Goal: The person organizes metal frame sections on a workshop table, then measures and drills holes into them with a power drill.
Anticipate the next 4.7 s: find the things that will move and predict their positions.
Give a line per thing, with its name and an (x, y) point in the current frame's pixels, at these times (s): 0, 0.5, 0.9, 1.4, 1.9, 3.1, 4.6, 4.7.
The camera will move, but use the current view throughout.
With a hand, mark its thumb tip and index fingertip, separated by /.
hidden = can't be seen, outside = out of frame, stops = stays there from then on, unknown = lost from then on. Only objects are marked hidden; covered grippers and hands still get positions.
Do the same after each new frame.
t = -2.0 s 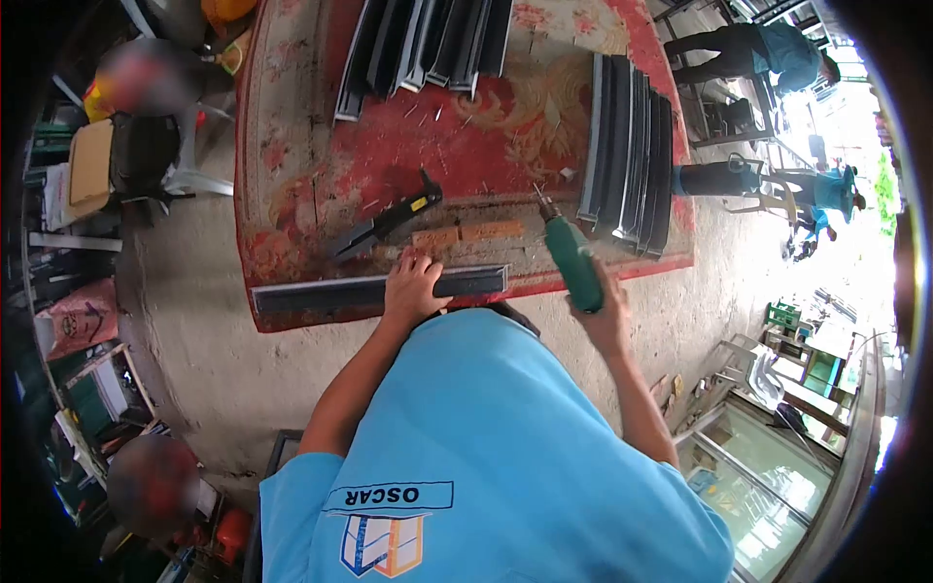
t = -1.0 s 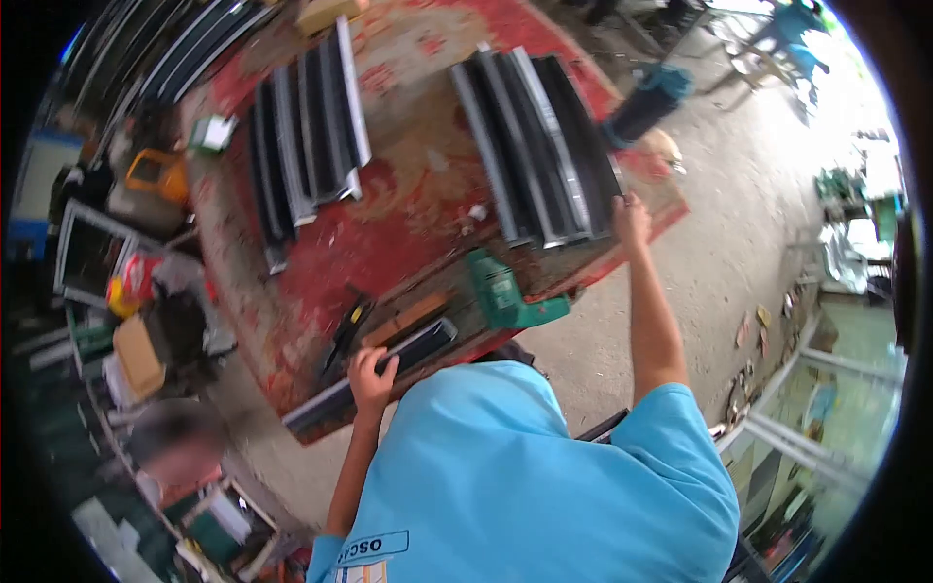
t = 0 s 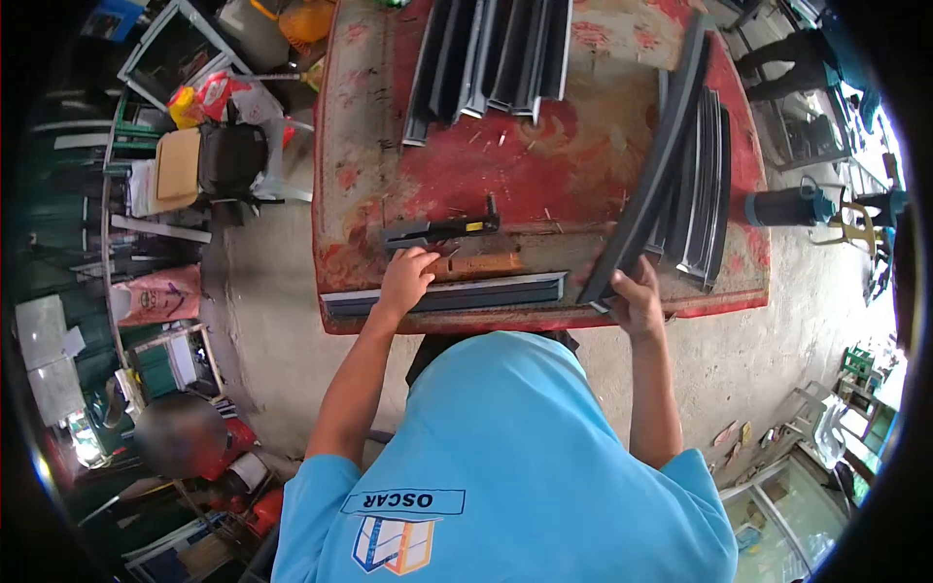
dark metal frame section: (659, 168) (534, 205) (527, 196) (527, 208) (507, 218) (475, 194) (483, 197) (486, 197)
wooden block: (474, 264) (433, 240) (400, 213) (394, 206) (366, 212) (376, 233) stops
black hand riveter: (442, 229) (449, 206) (442, 190) (440, 188) (440, 188) (437, 159) (452, 162) (452, 162)
left hand: (429, 281)/(434, 259) (403, 223)/(420, 216) (396, 202)/(385, 172) (402, 250)/(383, 227) (366, 246)/(354, 226) (401, 256)/(383, 241) (404, 262)/(390, 247) (399, 267)/(385, 251)
right hand: (614, 272)/(608, 241) (472, 261)/(474, 251) (459, 231)/(463, 227) (479, 264)/(485, 245) (485, 248)/(464, 212) (432, 207)/(427, 166) (444, 218)/(422, 176) (447, 221)/(428, 176)

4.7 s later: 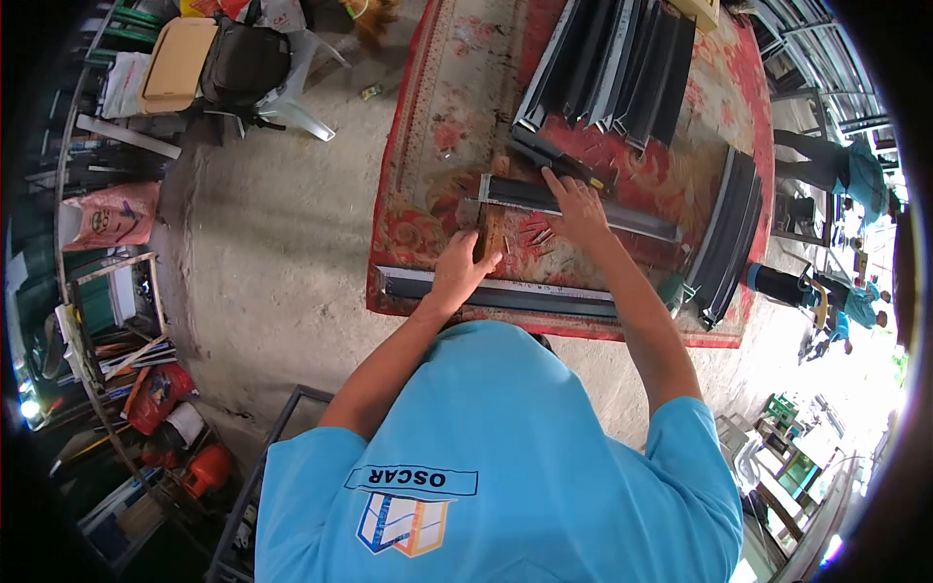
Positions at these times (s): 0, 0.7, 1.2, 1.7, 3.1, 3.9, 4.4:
dark metal frame section with printed strip: (503, 296) (494, 301) (382, 180) (267, 167) (421, 214) (344, 185) (398, 157)
left hand: (497, 259)/(475, 235) (450, 295)/(450, 284) (495, 295)/(494, 244) (261, 223)/(304, 155) (425, 213)/(448, 215) (292, 225)/(362, 236) (393, 222)/(416, 200)
right hand: (551, 223)/(547, 172) (552, 320)/(552, 290) (490, 274)/(478, 211) (491, 156)/(484, 111) (437, 206)/(453, 128) (434, 229)/(444, 152) (514, 367)/(504, 327)

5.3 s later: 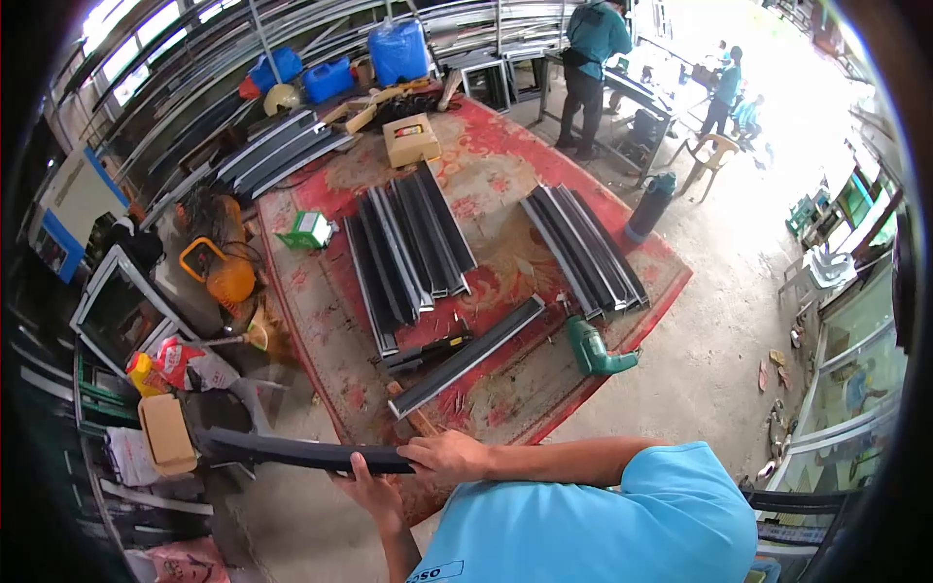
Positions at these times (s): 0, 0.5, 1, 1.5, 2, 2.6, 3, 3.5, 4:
dark metal frame section with printed strip: (313, 455) (340, 457) (348, 440) (353, 419) (322, 445) (176, 437) (216, 389) (256, 425) (263, 409)
left hand: (354, 456)/(335, 449) (370, 455)/(359, 453) (385, 434)/(374, 435) (394, 448)/(363, 431) (283, 444)/(328, 440) (223, 476)/(237, 451) (370, 436)/(351, 412) (380, 421)/(368, 406) (392, 414)/(379, 395)
right hand: (418, 471)/(399, 450) (428, 461)/(428, 446) (446, 452)/(448, 443) (560, 432)/(558, 424) (399, 427)/(355, 390) (272, 418)/(240, 386) (262, 425)/(253, 391) (353, 397)/(341, 365) (445, 385)/(427, 370)

